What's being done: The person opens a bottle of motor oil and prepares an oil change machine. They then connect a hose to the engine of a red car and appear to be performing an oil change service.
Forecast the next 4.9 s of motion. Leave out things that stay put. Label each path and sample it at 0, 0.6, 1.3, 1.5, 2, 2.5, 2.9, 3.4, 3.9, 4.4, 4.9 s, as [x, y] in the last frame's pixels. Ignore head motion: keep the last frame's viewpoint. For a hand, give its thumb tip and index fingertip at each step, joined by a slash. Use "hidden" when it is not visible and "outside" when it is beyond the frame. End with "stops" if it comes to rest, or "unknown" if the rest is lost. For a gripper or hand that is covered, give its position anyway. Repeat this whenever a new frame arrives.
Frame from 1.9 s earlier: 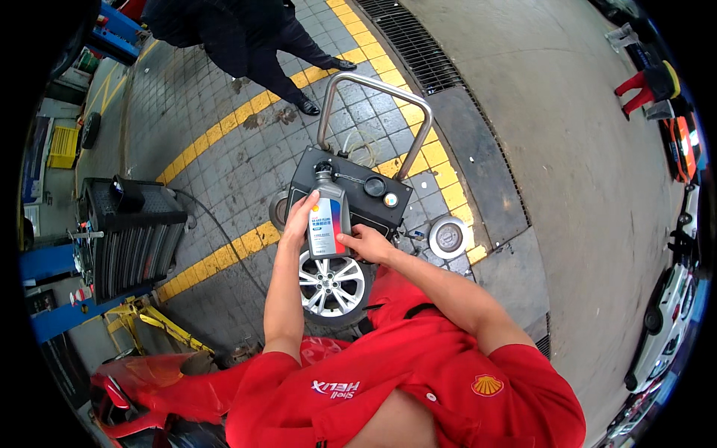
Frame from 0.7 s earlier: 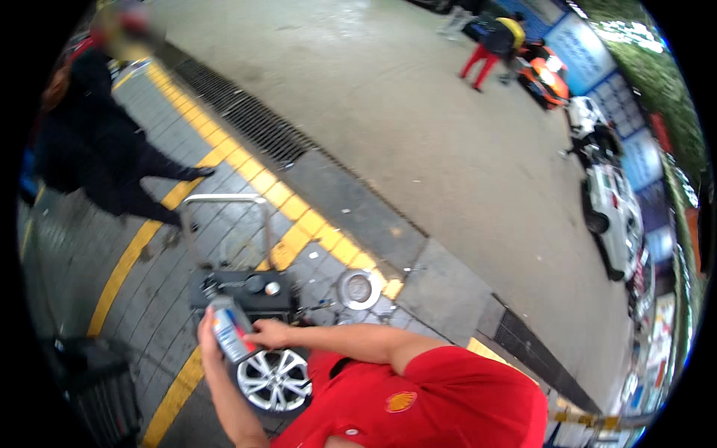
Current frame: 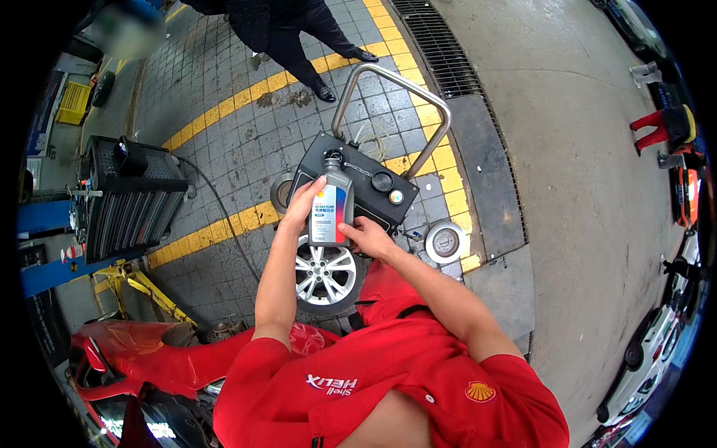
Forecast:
gray brake fluid bottle: [332, 206] [331, 206] [331, 206] [331, 206] [331, 206] [331, 202] [316, 192] [328, 198] [414, 241] [478, 288] [477, 303]
small bottle cap with label: [395, 196] [395, 196] [395, 196] [395, 196] [395, 196] [395, 196] [396, 197] [399, 190] [460, 252] [505, 296] [502, 310]
left hand: [323, 178]/[328, 186] [322, 176]/[330, 185] [322, 176]/[330, 186] [323, 176]/[330, 186] [321, 175]/[329, 185] [321, 180]/[322, 175] [309, 199]/[292, 171] [332, 216]/[310, 182] [413, 255]/[409, 223] [470, 303]/[477, 280] [469, 314]/[478, 295]
right hand: [339, 225]/[347, 231] [340, 225]/[347, 230] [339, 225]/[348, 230] [339, 225]/[347, 229] [339, 223]/[347, 230] [342, 222]/[348, 213] [388, 213]/[400, 196] [393, 198]/[405, 185] [450, 272]/[454, 240] [499, 306]/[509, 288] [497, 321]/[506, 300]

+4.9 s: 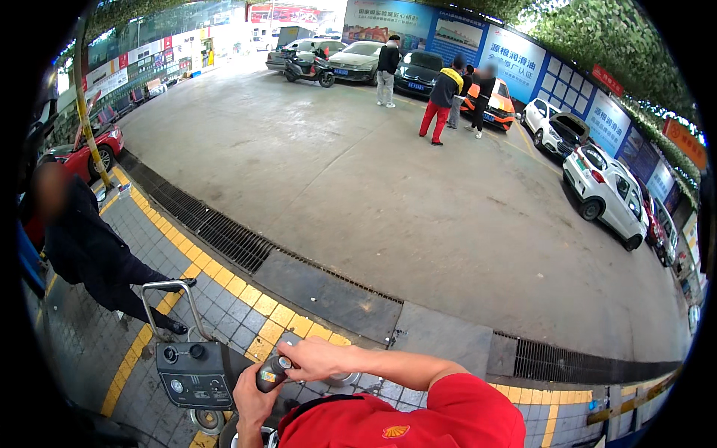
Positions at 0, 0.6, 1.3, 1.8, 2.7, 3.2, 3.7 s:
small bottle cap with label: [285, 362] [280, 362] [275, 363] [271, 359] [258, 367] [259, 367] [263, 356]
left hand: [280, 385]/[262, 367] [276, 392]/[255, 373] [276, 388]/[256, 370] [275, 381]/[253, 366] [275, 390]/[252, 372] [255, 399]/[234, 369] [212, 361]/[188, 358]
right hand: [284, 371]/[287, 354] [267, 374]/[263, 352] [272, 373]/[262, 348] [267, 370]/[269, 353] [265, 387]/[256, 357] [262, 388]/[255, 361] [265, 377]/[259, 350]

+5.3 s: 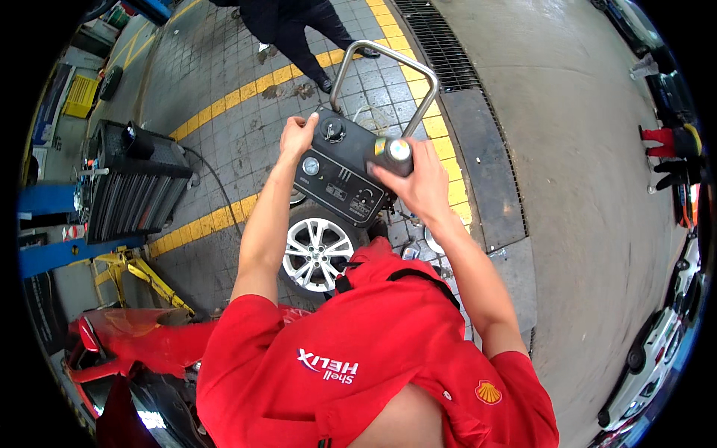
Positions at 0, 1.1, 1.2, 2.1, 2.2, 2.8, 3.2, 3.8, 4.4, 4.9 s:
gray brake fluid bottle: [390, 158] [367, 146] stops
small bottle cap with label: [399, 150] [362, 127] stops
left hand: [316, 117]/[302, 125] [370, 272]/[365, 277] [369, 266]/[364, 270] [493, 347]/[491, 344] [493, 349]/[492, 347] [471, 418]/[472, 413] outside [423, 441]/[415, 441] [399, 438]/[391, 433] [366, 437]/[361, 421]
right hand: [378, 173]/[404, 143] [432, 321]/[429, 327] [428, 327]/[422, 331] [419, 414]/[417, 411] [396, 425]/[393, 422] [287, 406]/[272, 400] [304, 443]/[296, 442] [413, 434]/[414, 434] [406, 440]/[405, 440] [409, 443]/[406, 444]

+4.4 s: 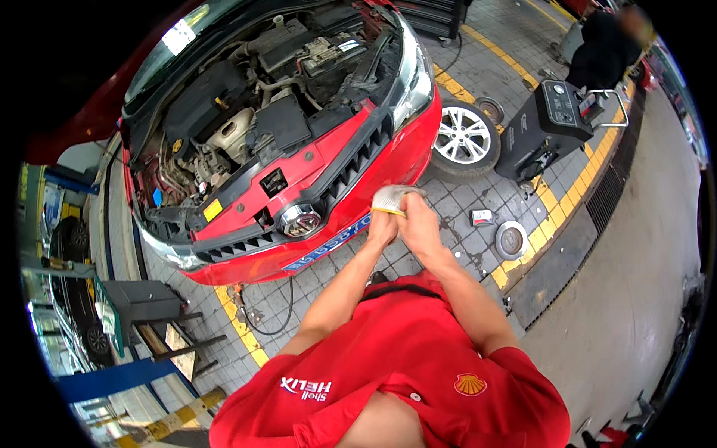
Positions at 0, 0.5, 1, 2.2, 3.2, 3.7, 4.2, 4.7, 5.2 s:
black hose with coupler: hidden hidden hidden [539, 183] [539, 183] [539, 183] [538, 180] [537, 164] [534, 162]
left hand: [404, 201]/[406, 190] [396, 155]/[405, 154] [432, 161]/[427, 164] [491, 167]/[486, 174] [532, 138]/[520, 140] [488, 156]/[481, 162] [498, 167]/[490, 173] [531, 167]/[523, 171] [525, 168]/[520, 173]
right hand: [401, 215]/[408, 207] [408, 214]/[413, 204] [456, 196]/[459, 179] [493, 178]/[490, 186] [531, 112]/[513, 109] [525, 185]/[525, 192] [533, 183]/[533, 189] [536, 169]/[532, 174] [538, 169]/[533, 171]

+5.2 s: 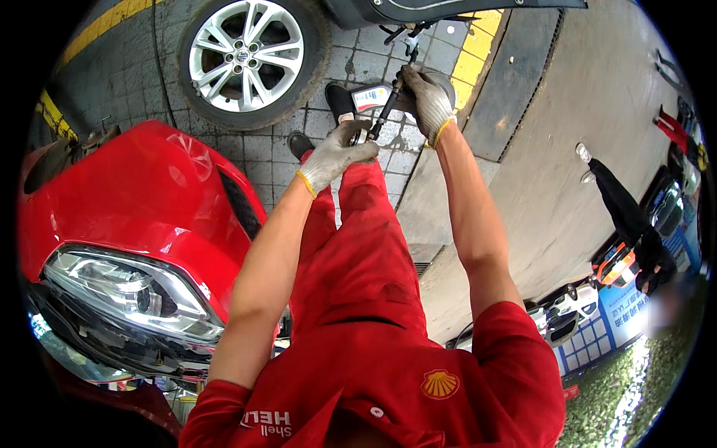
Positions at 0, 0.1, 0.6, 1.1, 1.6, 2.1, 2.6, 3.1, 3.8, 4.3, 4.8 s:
black hose with coupler: [390, 101] [390, 103] [392, 97] [389, 95] [422, 97] outside hidden hidden hidden hidden hidden
round metal reservoir adapter: [361, 138] [360, 137] [358, 133] [356, 131] [305, 203] [248, 377] [205, 424] [114, 378] [73, 331] stops
left hand: [375, 144]/[372, 128] [369, 142]/[369, 129] [367, 136]/[366, 128] [358, 132]/[363, 133] [331, 220]/[294, 161] [274, 407]/[171, 428] [225, 434]/[177, 439] [185, 363]/[173, 365] [184, 350]/[176, 346] [191, 353]/[183, 347] [189, 354]/[190, 352]
right hand: [409, 68]/[401, 74] [409, 75]/[398, 79] [371, 128]/[369, 123] [371, 123]/[367, 116] [406, 140]/[416, 129] [213, 311]/[209, 297] [186, 425]/[185, 391] [111, 384]/[111, 377] [76, 338]/[69, 328] [79, 330]/[70, 330] [81, 331]/[71, 330]

